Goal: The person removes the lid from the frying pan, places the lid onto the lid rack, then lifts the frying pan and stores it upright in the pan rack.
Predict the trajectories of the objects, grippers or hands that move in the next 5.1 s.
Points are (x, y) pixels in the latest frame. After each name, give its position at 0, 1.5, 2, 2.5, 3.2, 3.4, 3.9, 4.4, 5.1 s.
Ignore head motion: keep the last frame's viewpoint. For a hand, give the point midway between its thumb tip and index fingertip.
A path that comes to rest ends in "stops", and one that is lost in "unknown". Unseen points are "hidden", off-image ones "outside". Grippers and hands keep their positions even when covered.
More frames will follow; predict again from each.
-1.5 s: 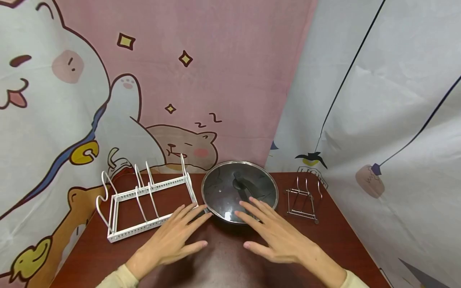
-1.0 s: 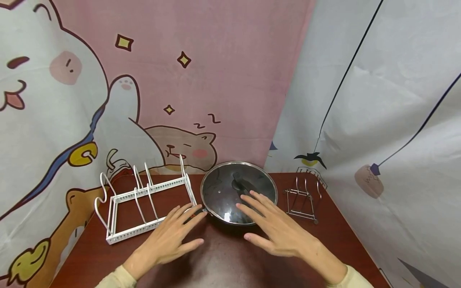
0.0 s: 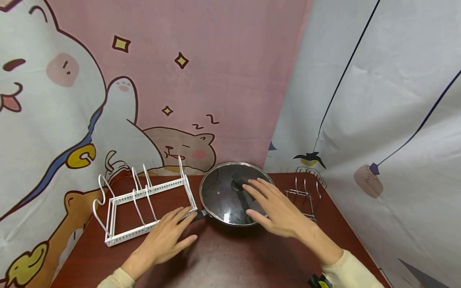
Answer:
right hand: (250, 199) (249, 183) (247, 181) (248, 180) (247, 181) (248, 181) (247, 182) (246, 188) (246, 192)

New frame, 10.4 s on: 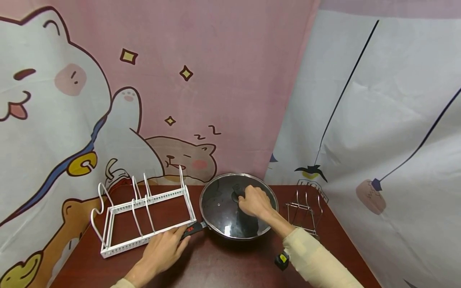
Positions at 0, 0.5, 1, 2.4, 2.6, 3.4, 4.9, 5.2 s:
glass lid with black handle: (239, 206) (239, 205) (241, 203) (238, 200) (238, 200) (238, 198) (238, 191) (238, 190)
right hand: (249, 200) (249, 200) (251, 201) (251, 191) (250, 192) (250, 191) (256, 186) (257, 186)

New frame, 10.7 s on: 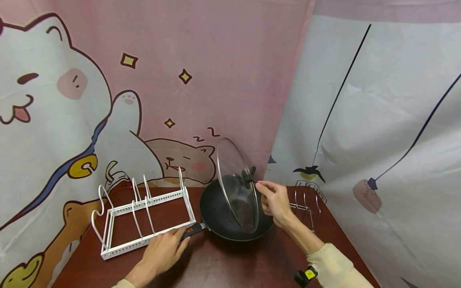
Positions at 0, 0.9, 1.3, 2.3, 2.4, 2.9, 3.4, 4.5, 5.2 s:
glass lid with black handle: (238, 185) (243, 184) (245, 183) (249, 181) (249, 181) (252, 181) (252, 180) (259, 178) (265, 178)
right hand: (260, 185) (265, 186) (268, 186) (272, 187) (274, 188) (275, 187) (276, 186) (285, 187) (291, 188)

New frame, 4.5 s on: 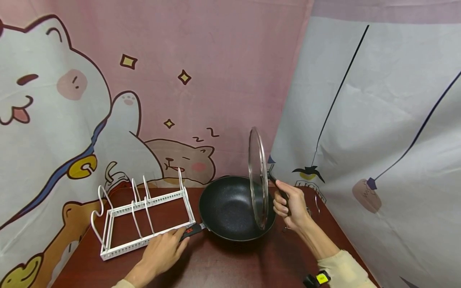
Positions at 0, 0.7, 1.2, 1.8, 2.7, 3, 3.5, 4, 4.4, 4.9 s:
glass lid with black handle: (259, 178) (264, 178) (269, 177) (274, 175) (281, 174) (283, 173) (286, 172) (291, 172) (294, 171) (298, 171)
right hand: (284, 187) (290, 188) (295, 187) (299, 187) (304, 186) (305, 185) (311, 185) (317, 185) (320, 184) (322, 184)

